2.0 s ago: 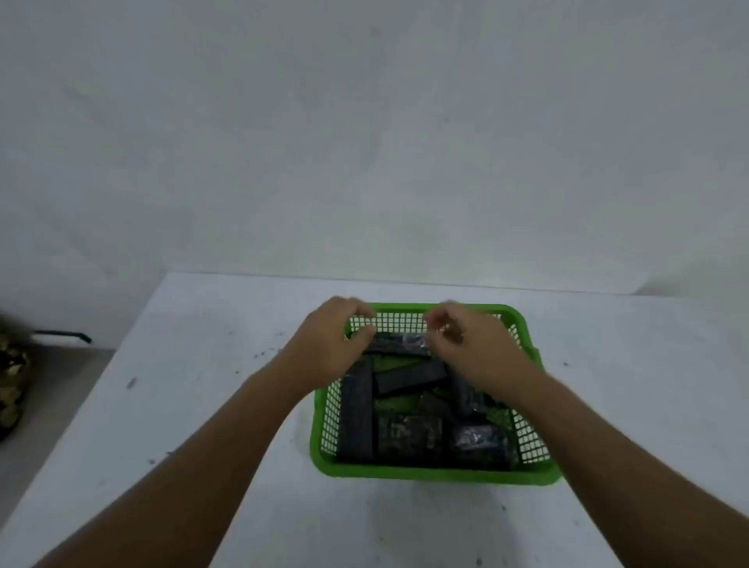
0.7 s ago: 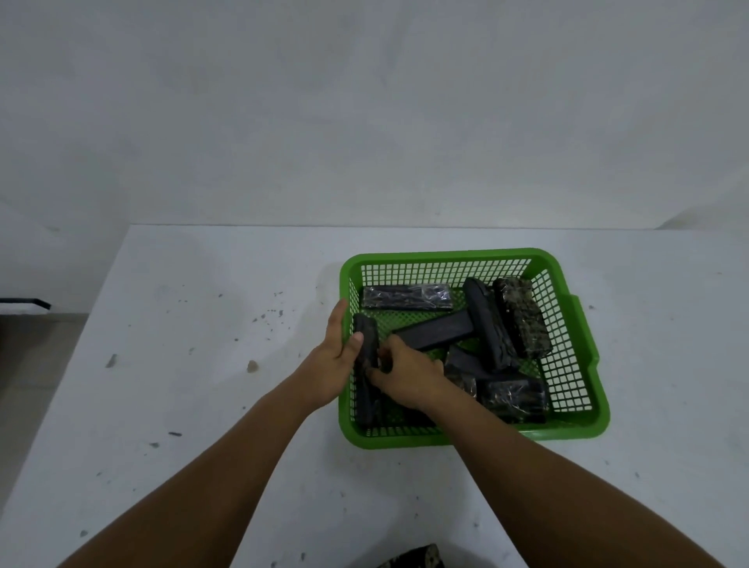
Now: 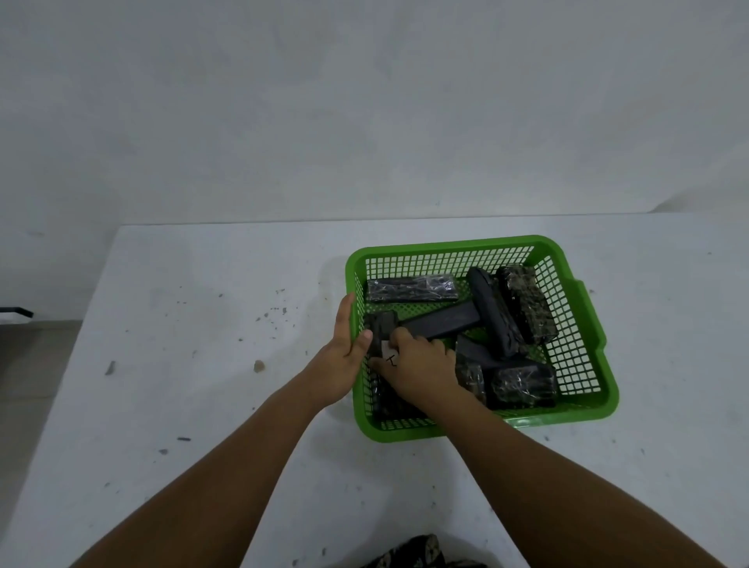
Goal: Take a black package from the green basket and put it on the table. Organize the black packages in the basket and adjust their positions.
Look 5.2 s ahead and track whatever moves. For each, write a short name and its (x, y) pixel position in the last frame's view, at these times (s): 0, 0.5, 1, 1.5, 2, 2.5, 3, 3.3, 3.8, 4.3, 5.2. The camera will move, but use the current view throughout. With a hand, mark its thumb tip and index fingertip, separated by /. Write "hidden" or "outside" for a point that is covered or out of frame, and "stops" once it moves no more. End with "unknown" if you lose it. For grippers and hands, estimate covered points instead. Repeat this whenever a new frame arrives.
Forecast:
long black package with white A label: (384, 363) (405, 363) stops
flat black package with white A label: (440, 321) (440, 321) (440, 321) (440, 321) (440, 321) (457, 324) (470, 344) (479, 366) (515, 380) (609, 369) (609, 369)
wide mottled black package with A label: (461, 381) (446, 388) (550, 325) (636, 373) (637, 379) stops
left hand: (371, 328)/(353, 288) (369, 328)/(351, 289) (430, 347)/(424, 324) (489, 381)/(484, 388) (470, 362)/(469, 366) (431, 342)/(428, 311) (430, 340)/(416, 312) (426, 374)/(418, 344) (448, 389)/(436, 348) (426, 316)/(425, 292) (498, 312)/(476, 298)
right hand: (373, 359)/(394, 345) (442, 392)/(446, 359) (551, 332)/(567, 305) (641, 371)/(639, 375) (603, 341)/(602, 322) (552, 343)/(554, 315) (552, 345)/(552, 315) (553, 347)/(551, 318) (549, 345)/(556, 313) (549, 344)/(553, 314) (549, 347)/(550, 322)

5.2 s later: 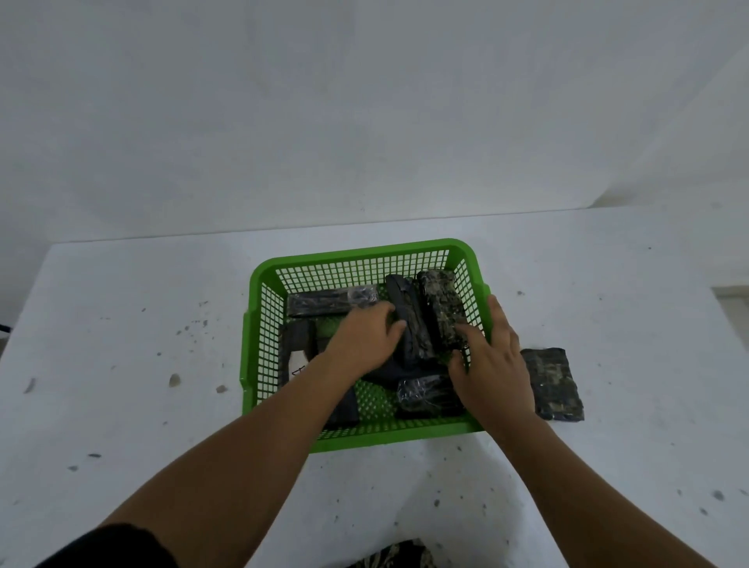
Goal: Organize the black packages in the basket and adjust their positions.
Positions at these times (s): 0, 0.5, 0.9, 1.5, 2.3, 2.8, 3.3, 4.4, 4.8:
long black package with white A label: (396, 374) (396, 374) (399, 373) (400, 364) (367, 355) (378, 368) (376, 371) (367, 371) (367, 371)
long black package with yellowish A label: (410, 319) (407, 310) (406, 322) (406, 322) (406, 322) (406, 322) (406, 322) (402, 313) (390, 322)
left hand: (406, 319)/(392, 305) (421, 321)/(398, 319) (376, 353)/(384, 349) (384, 377)/(385, 339) (345, 307)/(345, 312) (386, 355)/(379, 309) (389, 376)/(382, 331) (362, 385)/(363, 345) (363, 385)/(364, 341)
right hand: (456, 355)/(459, 328) (456, 357)/(458, 333) (455, 358)/(456, 333) (432, 388)/(439, 373) (434, 378)/(436, 363) (443, 387)/(439, 378) (438, 388)/(439, 381) (411, 356)/(405, 317) (401, 338)/(395, 308)

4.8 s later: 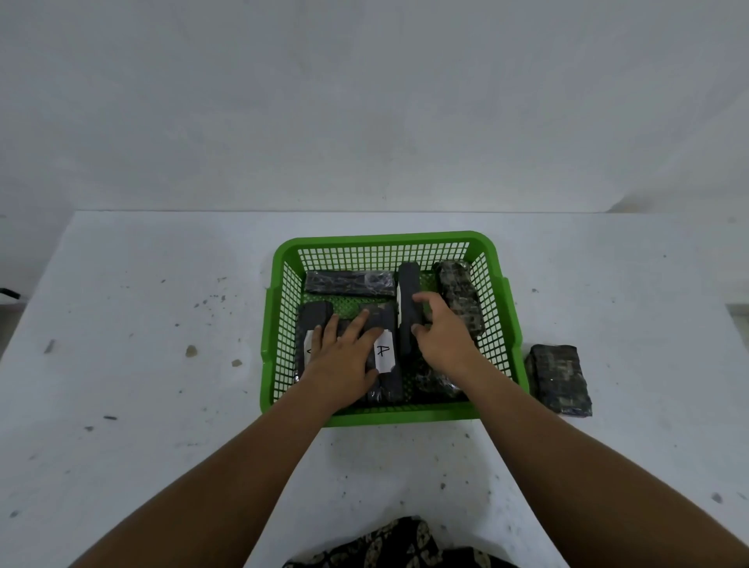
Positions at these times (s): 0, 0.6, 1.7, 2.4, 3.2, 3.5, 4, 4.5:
long black package with yellowish A label: (408, 308) (411, 321) (424, 345) (419, 349) stops
small shiny black package with B label: (438, 384) (440, 380) (467, 315) (455, 310) (418, 340) stops
left hand: (377, 368)/(380, 325) (382, 361)/(386, 323) (422, 371)/(426, 334) (402, 355)/(403, 319) (350, 294)/(348, 266) (342, 279)/(353, 268) (346, 288)/(346, 264) (339, 295)/(352, 263)
right hand: (418, 324)/(413, 295) (440, 346)/(441, 351) (466, 326)/(471, 304) (452, 324)/(460, 303) (423, 348)/(431, 317) stops

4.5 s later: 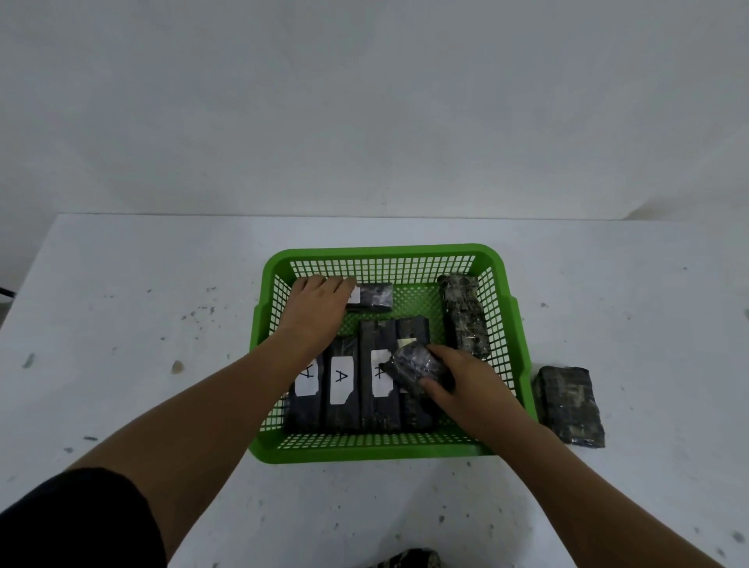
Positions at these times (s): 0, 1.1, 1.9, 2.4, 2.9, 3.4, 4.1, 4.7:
thick mottled black package with A label: (463, 315) (462, 304) (440, 299) (425, 289) stops
small shiny black package with B label: (417, 368) (382, 363) (376, 364) (379, 369) (386, 360) (425, 333) (444, 330) (450, 334)
left hand: (335, 309)/(349, 274) (367, 353)/(369, 353) (361, 355)/(358, 359) (363, 359)/(357, 357) (368, 346)/(369, 352) (407, 332)/(408, 307) (365, 397)/(366, 352) (418, 388)/(425, 358)
right hand: (421, 376)/(426, 337) (438, 348)/(450, 305) (433, 329)/(443, 289) (460, 305)/(445, 265) (429, 298)/(425, 277) (443, 336)/(446, 338) (467, 356)/(451, 327) (556, 393)/(569, 370)

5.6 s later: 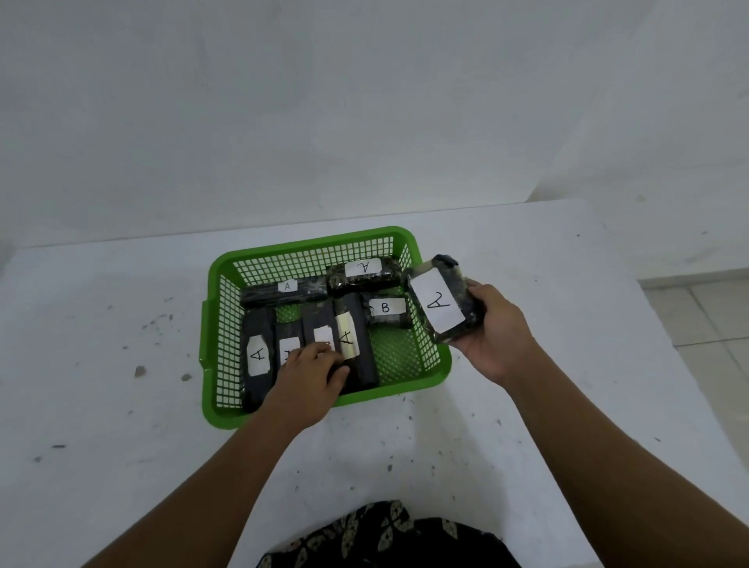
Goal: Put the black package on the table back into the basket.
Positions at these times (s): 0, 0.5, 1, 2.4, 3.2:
wide mottled black package with A label: (442, 299) (391, 342) (386, 351) stops
left hand: (343, 366)/(341, 360) (336, 369)/(336, 362) (338, 369)/(336, 349) (309, 374)/(310, 351) (306, 372)/(308, 367)
right hand: (463, 289)/(443, 283) (387, 332)/(391, 317) (399, 349)/(396, 331) (352, 358)/(347, 347) (358, 358)/(353, 349)

